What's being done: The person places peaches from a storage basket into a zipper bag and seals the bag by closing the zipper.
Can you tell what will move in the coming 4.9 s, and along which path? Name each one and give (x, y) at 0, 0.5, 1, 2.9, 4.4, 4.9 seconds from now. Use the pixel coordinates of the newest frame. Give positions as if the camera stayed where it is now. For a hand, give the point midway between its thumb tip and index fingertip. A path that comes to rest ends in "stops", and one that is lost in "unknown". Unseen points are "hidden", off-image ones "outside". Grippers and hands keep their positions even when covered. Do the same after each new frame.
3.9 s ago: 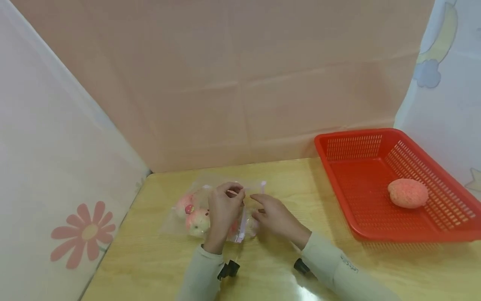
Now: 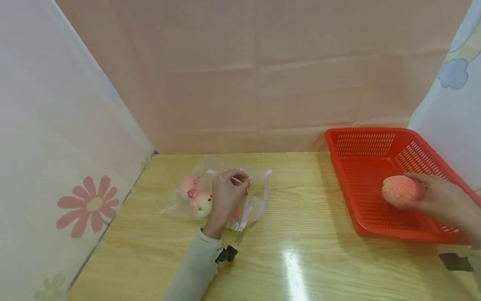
oval pink peach: (403, 191) (383, 182) (348, 181) (276, 193) (259, 193) (258, 193)
right hand: (405, 192) (384, 183) (350, 184) (279, 194) (262, 195) (260, 196)

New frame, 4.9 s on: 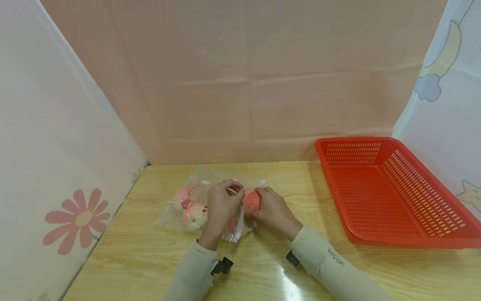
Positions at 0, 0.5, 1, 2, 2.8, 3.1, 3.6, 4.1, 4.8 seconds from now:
clear zipper bag with pink seal: (207, 204) (207, 204) (207, 204) (207, 203) (209, 204) (211, 204) (215, 205) (221, 206) (238, 205)
pink and cream peach: hidden hidden hidden hidden (215, 187) (215, 187) (216, 188) (222, 190) (239, 189)
oval pink peach: (252, 201) (251, 201) (250, 202) (245, 200) (243, 200) (240, 199) (237, 199) (240, 201) (254, 206)
right hand: (254, 204) (251, 204) (253, 205) (246, 202) (261, 193) (267, 181) (264, 184) (273, 188) (293, 206)

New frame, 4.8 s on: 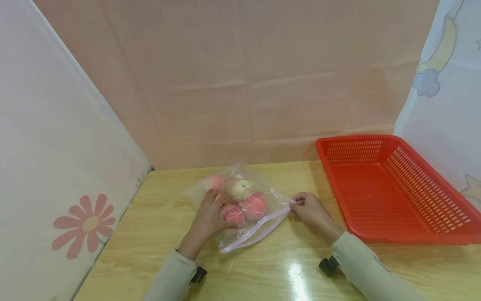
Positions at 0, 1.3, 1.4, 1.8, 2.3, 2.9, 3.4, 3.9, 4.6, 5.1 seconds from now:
clear zipper bag with pink seal: (240, 207) (261, 200) (261, 200) (260, 200) (260, 199) (260, 197) (259, 193) stops
pink and cream peach: (240, 190) (267, 189) (267, 189) (267, 189) (267, 188) (268, 189) (268, 187) (271, 185) stops
oval pink peach: (256, 207) (268, 211) (268, 211) (267, 210) (269, 208) (268, 208) (269, 204) stops
left hand: (239, 216) (245, 206) (244, 206) (228, 219) (230, 231) (226, 222) (223, 216) unknown
right hand: (295, 206) (307, 221) (308, 222) (311, 228) (304, 232) (307, 228) (310, 218) (312, 207) (310, 208) (264, 212)

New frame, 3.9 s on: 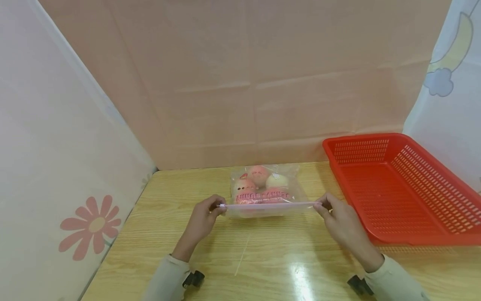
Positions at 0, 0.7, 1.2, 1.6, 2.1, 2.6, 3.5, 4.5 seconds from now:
right hand: (320, 207) (318, 209) (271, 212) (236, 219) (227, 218) (227, 219) (233, 221) (238, 220)

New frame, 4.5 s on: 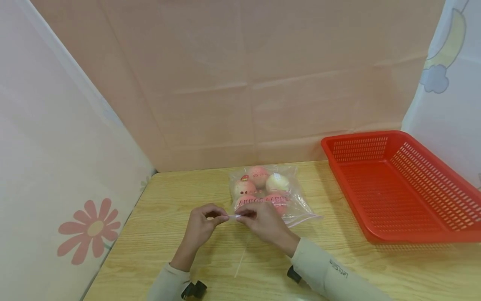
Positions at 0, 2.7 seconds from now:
right hand: (238, 220) (258, 219)

